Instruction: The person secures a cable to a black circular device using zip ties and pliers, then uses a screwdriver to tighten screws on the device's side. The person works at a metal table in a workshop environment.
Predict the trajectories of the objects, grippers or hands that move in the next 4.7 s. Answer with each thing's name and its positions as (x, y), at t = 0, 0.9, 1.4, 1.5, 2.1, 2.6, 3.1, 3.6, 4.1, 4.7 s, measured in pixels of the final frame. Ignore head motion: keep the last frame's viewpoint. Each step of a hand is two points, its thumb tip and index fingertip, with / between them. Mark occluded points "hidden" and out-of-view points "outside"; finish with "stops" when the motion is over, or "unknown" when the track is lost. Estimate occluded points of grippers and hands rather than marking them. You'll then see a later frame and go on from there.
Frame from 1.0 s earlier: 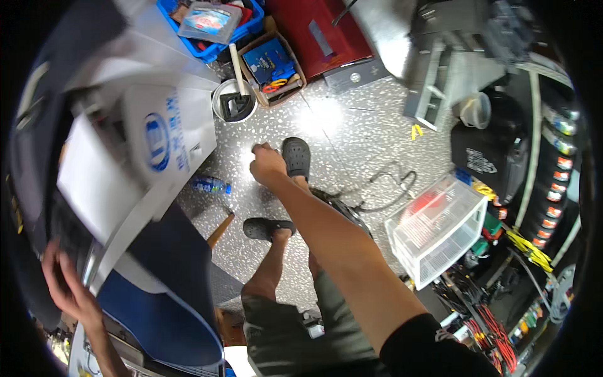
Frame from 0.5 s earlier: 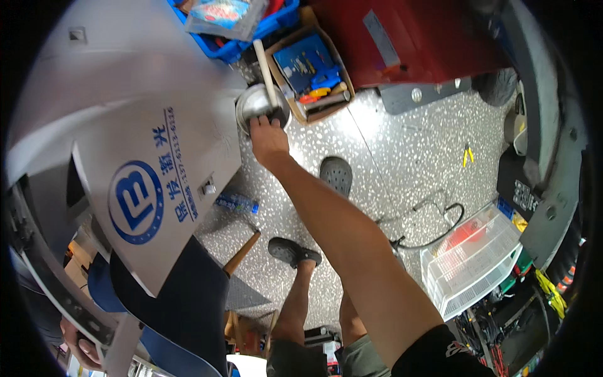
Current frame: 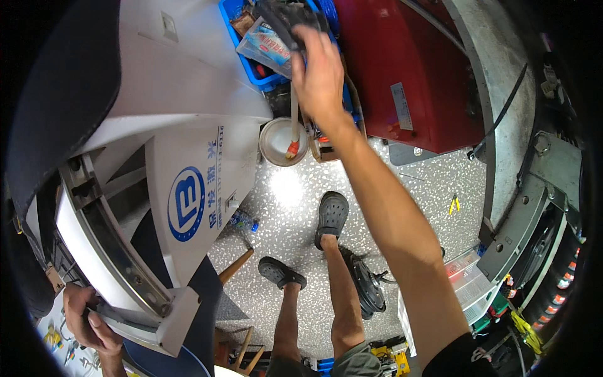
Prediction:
wooden-handled brush with red ferrule: (295, 123) (301, 167) (299, 166) (303, 158) (301, 182) stops
small black tool: hidden (77, 287) (85, 290) (86, 292) (164, 360) outside (210, 353) (235, 372) (203, 353) (200, 352)
left hand: (92, 312)/(87, 291) (70, 293)/(69, 271) (74, 292)/(73, 271) (76, 293)/(74, 270) (92, 272)/(87, 259) outside (213, 354)/(215, 348) (236, 373)/(237, 365) (208, 352)/(207, 347) (151, 311)/(152, 306)
right hand: (298, 60)/(298, 36) (307, 185)/(311, 173) (305, 191)/(311, 172) (306, 183)/(312, 165) (329, 234)/(336, 217) (399, 336)/(396, 333) (375, 274)/(373, 261) (335, 269)/(335, 256) (339, 322)/(342, 309) outside

